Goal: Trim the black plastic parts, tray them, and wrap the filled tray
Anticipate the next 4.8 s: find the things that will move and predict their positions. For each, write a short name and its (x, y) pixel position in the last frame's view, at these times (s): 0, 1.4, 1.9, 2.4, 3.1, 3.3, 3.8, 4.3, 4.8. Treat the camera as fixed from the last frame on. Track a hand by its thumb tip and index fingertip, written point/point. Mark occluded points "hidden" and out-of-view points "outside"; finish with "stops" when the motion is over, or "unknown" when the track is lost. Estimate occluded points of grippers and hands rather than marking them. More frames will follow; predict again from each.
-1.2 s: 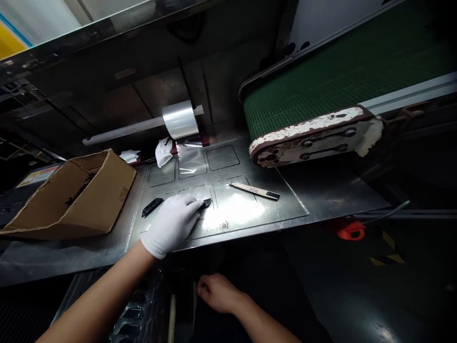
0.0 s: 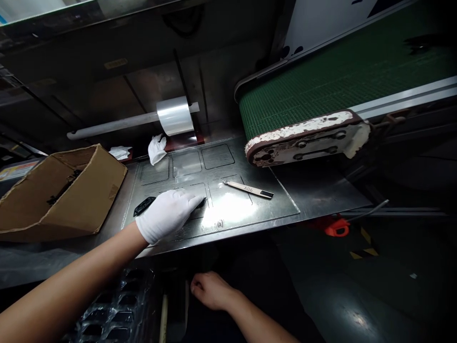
black plastic part: (424, 43) (424, 43) (406, 49) (234, 213) (225, 272) (228, 274) (226, 273) (227, 271) (227, 281)

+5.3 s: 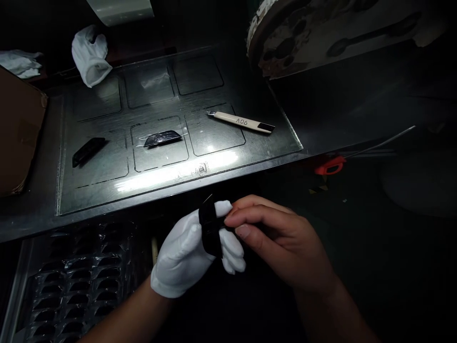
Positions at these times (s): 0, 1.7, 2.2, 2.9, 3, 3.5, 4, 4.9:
black plastic part: (210, 227) hidden (169, 216) (174, 227) (172, 228) (176, 229) (188, 233) (173, 216)
beige utility knife: (241, 121) (231, 117) (188, 206) (195, 245) (194, 246) (215, 209) (199, 211) (213, 202)
right hand: (237, 227)/(226, 226) (220, 114)/(217, 108) (181, 213)/(166, 205) (190, 248)/(170, 235) (189, 252)/(168, 238) (207, 217)/(179, 201) (194, 220)/(186, 208) (209, 220)/(185, 199)

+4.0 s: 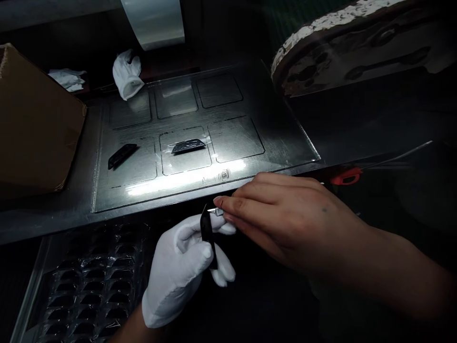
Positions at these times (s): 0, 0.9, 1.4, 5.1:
black plastic part: (208, 236) (194, 219) (175, 219) hidden
beige utility knife: (228, 213) (244, 205) (226, 222) (291, 125)
orange air blow gun: (346, 177) (346, 177) (346, 177) (374, 178)
left hand: (214, 237)/(227, 221) (189, 217)/(199, 203) (167, 223)/(173, 203) unknown
right hand: (230, 220)/(219, 209) (247, 220)/(223, 201) (237, 227)/(226, 225) (350, 177)/(343, 178)

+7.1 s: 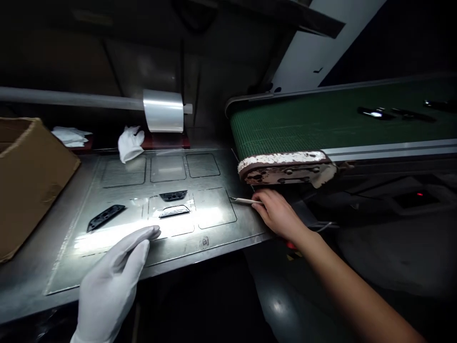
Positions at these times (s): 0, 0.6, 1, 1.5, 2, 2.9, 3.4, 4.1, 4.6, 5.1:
film-wrapped black plastic part: (174, 212) (174, 212) (174, 212) (181, 209) (139, 269) outside outside hidden hidden hidden
beige utility knife: (251, 202) (177, 200) (236, 201) (247, 198) stops
left hand: (146, 242)/(148, 232) (159, 208)/(161, 201) (159, 208)/(161, 202) (176, 208)/(181, 208) (149, 269)/(153, 262) outside outside (162, 221)/(168, 208) (169, 200)/(173, 198) (159, 164)/(163, 163)
right hand: (255, 203)/(252, 201) (178, 198)/(175, 200) (241, 200)/(235, 197) (219, 204)/(212, 197) (184, 234)/(178, 235) (155, 320)/(162, 312) (158, 313)/(164, 306) (165, 314)/(158, 319) stops

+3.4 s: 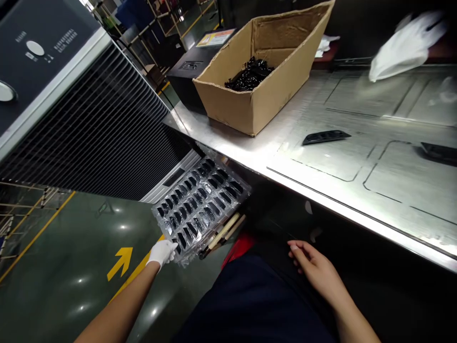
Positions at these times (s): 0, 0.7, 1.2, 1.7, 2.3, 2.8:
left hand: (182, 243)/(178, 247) outside outside/(451, 163) outside outside outside
right hand: (293, 245)/(290, 244) (299, 252)/(289, 247) (301, 252)/(290, 246) (302, 252)/(291, 246) (297, 243)/(292, 242) (311, 261)/(307, 260)

